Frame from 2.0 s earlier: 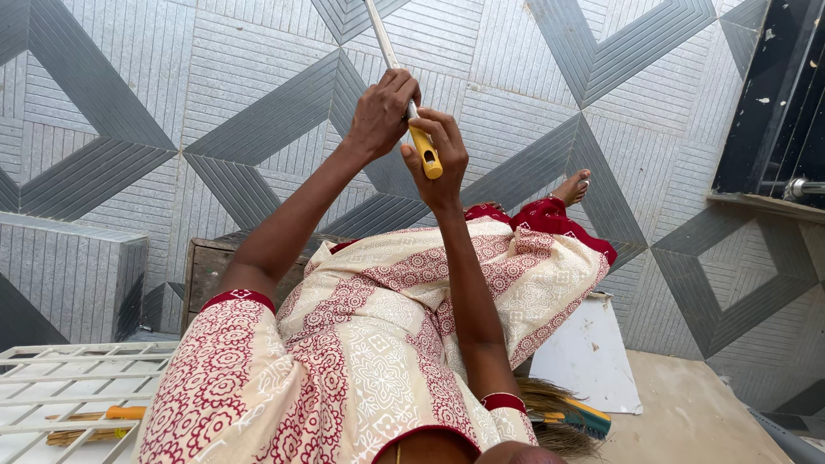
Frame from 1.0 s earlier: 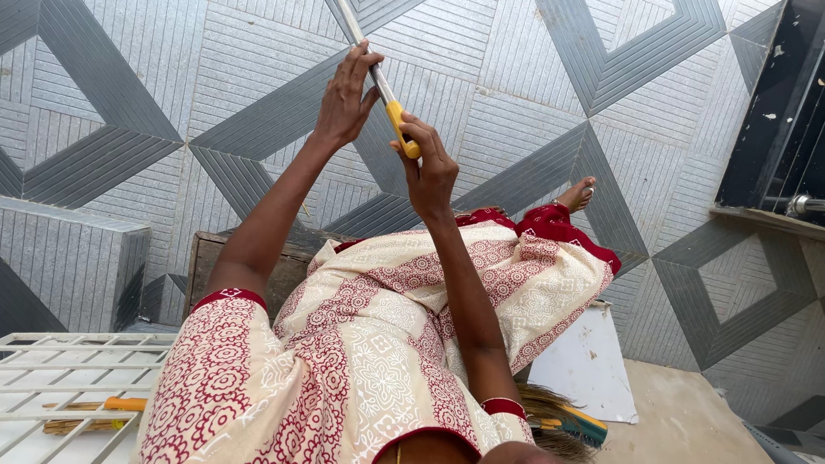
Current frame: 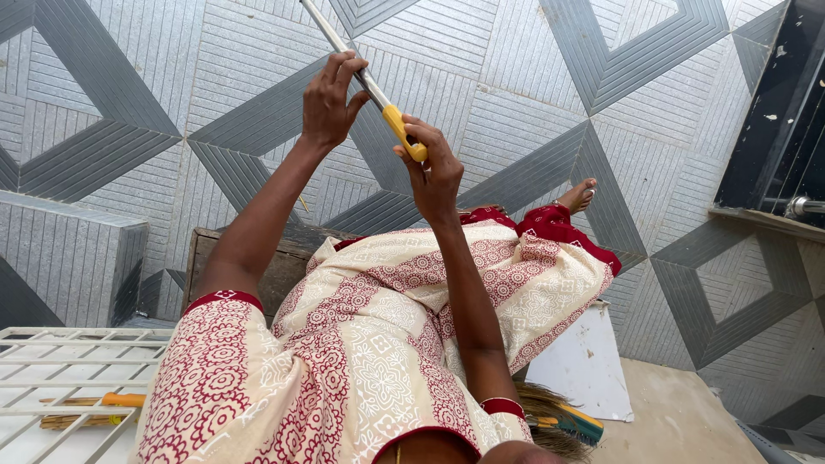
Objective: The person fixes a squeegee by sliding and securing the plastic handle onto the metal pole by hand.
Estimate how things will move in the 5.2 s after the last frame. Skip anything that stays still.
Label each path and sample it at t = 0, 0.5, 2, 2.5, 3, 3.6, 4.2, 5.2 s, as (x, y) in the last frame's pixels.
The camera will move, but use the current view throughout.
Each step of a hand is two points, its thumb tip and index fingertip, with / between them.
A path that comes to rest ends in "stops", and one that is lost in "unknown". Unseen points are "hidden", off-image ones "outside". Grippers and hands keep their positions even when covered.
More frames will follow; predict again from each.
squeegee with metal pole and yellow handle: (363, 79) (354, 89) (344, 98) (352, 89) (380, 87) (401, 91) (399, 82) (444, 96)
left hand: (375, 92)/(361, 65) (372, 106)/(354, 81) (363, 100)/(346, 82) (364, 87)/(347, 61) (388, 87)/(375, 61) (406, 84)/(392, 61) (407, 61)/(394, 46) (453, 82)/(434, 68)
right hand: (394, 148)/(406, 128) (393, 165)/(410, 141) (393, 177)/(406, 153) (381, 158)/(394, 139) (405, 156)/(419, 137) (429, 152)/(438, 136) (409, 143)/(422, 125) (467, 166)/(483, 148)

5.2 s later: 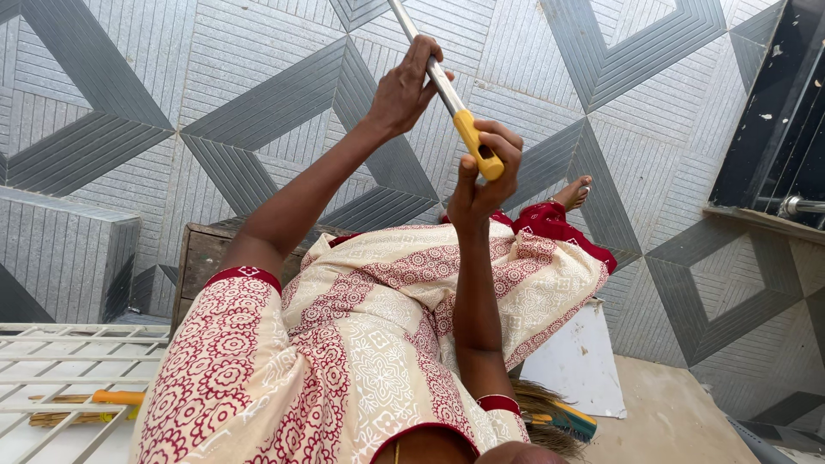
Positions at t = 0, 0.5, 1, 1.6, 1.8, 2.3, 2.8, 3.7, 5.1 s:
squeegee with metal pole and yellow handle: (443, 88) (437, 71) (419, 78) (399, 86) (383, 72) (365, 79) (373, 93) (356, 85) (404, 104)
left hand: (451, 75)/(433, 60) (442, 48)/(427, 37) (425, 64)/(409, 51) (399, 78)/(392, 61) (382, 69)/(376, 47) (369, 95)/(366, 61) (366, 105)/(362, 61) (349, 78)/(343, 55) (393, 95)/(393, 74)
right hand: (466, 158)/(483, 140) (448, 127)/(463, 110) (440, 135)/(450, 125) (430, 151)/(439, 141) (406, 139)/(419, 124) (392, 140)/(394, 138) (419, 146)/(412, 154) (395, 143)/(395, 143) (454, 159)/(451, 167)

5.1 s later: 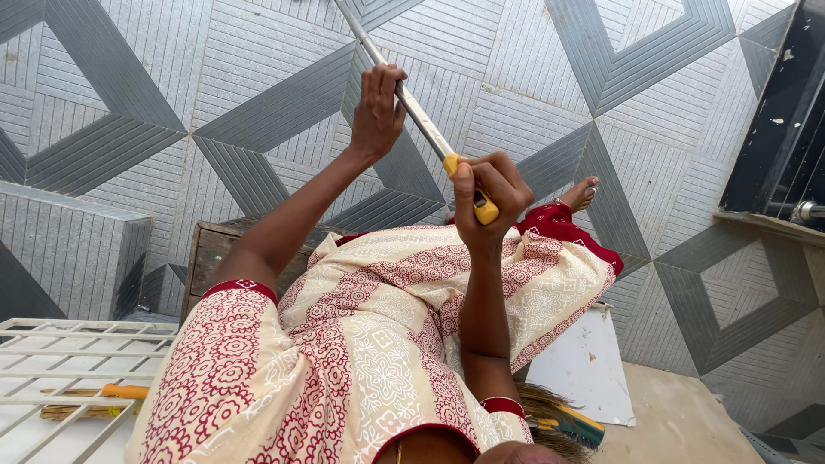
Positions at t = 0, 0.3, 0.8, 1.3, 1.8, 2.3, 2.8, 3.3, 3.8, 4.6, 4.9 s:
squeegee with metal pole and yellow handle: (412, 107) (416, 106) (446, 119) (452, 108) (438, 94) (425, 101) (419, 119) (419, 108) (392, 91) (385, 108) (370, 94)
left hand: (402, 98)/(402, 77) (403, 92)/(403, 69) (434, 113)/(435, 83) (452, 118)/(456, 87) (436, 86)/(435, 67) (439, 71)/(421, 81) (438, 94)/(418, 112) (434, 90)/(414, 105) (406, 63)/(387, 82) (403, 90)/(382, 108) (385, 73)/(368, 90)
right hand: (462, 164)/(459, 171) (460, 155)/(453, 162) (501, 180)/(492, 186) (488, 147)/(483, 164) (467, 133)/(463, 150) (445, 142)/(446, 154) (454, 177)/(454, 190) (477, 161)/(469, 170) (433, 133)/(430, 140) (446, 158)/(443, 170) (423, 135)/(417, 142)

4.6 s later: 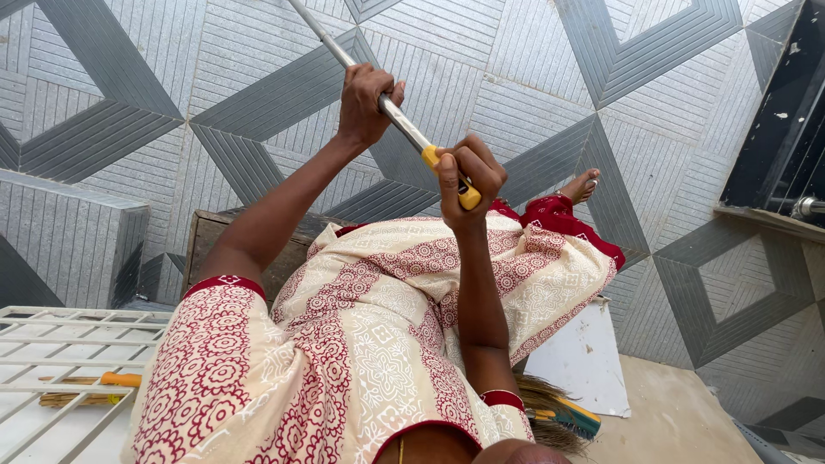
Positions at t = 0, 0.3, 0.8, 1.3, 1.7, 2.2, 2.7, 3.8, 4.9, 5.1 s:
squeegee with metal pole and yellow handle: (384, 103) (369, 89) (370, 99) (353, 99) (331, 83) (327, 88) (354, 112) (374, 110) (413, 95) (420, 112)
left hand: (402, 85)/(382, 103) (385, 68)/(367, 85) (388, 82)/(370, 101) (391, 104)/(371, 116) (363, 77)/(347, 91) (371, 90)/(355, 104) (391, 115)/(373, 128) (403, 106)/(384, 124) (433, 68)/(410, 90) (443, 85)/(420, 107)
right hand: (445, 155)/(442, 166) (423, 131)/(417, 138) (436, 141)/(429, 151) (452, 155)/(444, 165) (408, 129)/(408, 141) (429, 136)/(423, 148) (457, 163)/(451, 176) (425, 193)/(429, 201) (443, 148)/(438, 170) (445, 184)/(443, 204)

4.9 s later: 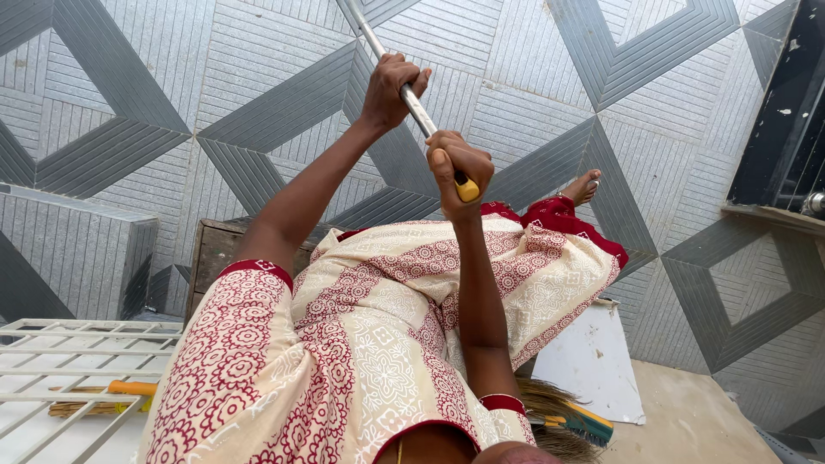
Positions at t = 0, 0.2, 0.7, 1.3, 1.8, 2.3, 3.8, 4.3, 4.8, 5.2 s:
squeegee with metal pole and yellow handle: (410, 98) (417, 115) (416, 93) (396, 92) (393, 85) (393, 75) (311, 48) (335, 69) (399, 102) (324, 80)
left hand: (430, 72)/(408, 94) (440, 87)/(418, 110) (446, 93)/(426, 88) (437, 117)/(422, 118) (433, 106)/(403, 120) (427, 92)/(409, 108) (332, 30)/(321, 53) (396, 72)/(374, 97) (422, 125)/(419, 96) (334, 91)/(325, 66)
right hand: (440, 149)/(436, 172) (441, 184)/(441, 204) (413, 144)/(427, 132) (380, 174)/(398, 153) (383, 176)/(390, 158) (393, 150)/(401, 126) (399, 156)/(399, 144) (381, 155)/(399, 110) (540, 180)/(565, 156) (407, 136)/(410, 117)

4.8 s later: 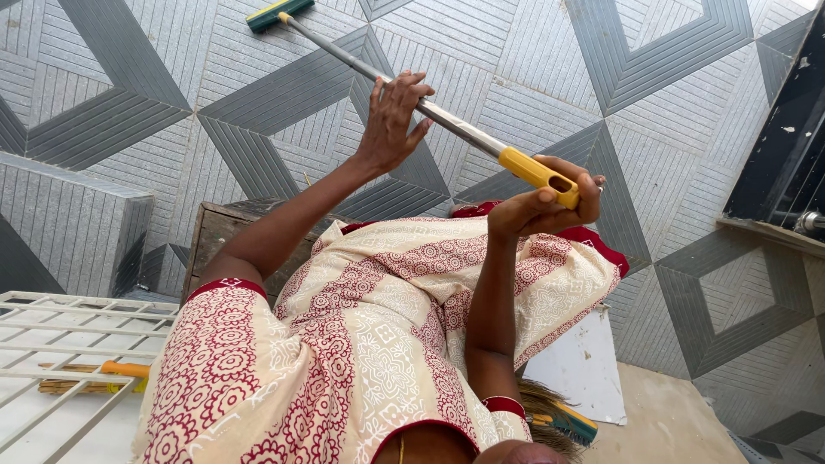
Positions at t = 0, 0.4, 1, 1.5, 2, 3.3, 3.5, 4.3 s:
squeegee with metal pole and yellow handle: (412, 99) (336, 71) (422, 72) (364, 70) (365, 106) (413, 84) (407, 69) (412, 91)
left hand: (432, 123)/(430, 94) (343, 82)/(336, 56) (429, 88)/(422, 54) (389, 99)/(386, 68) (394, 130)/(376, 98) (415, 94)/(407, 65) (399, 51)/(393, 36) (413, 68)/(396, 69)
right hand: (551, 188)/(577, 166) (418, 134)/(423, 115) (525, 153)/(536, 131) (505, 124)/(512, 102) (513, 128)/(525, 110) (493, 184)/(494, 142) (452, 148)/(451, 117) (473, 163)/(469, 155)

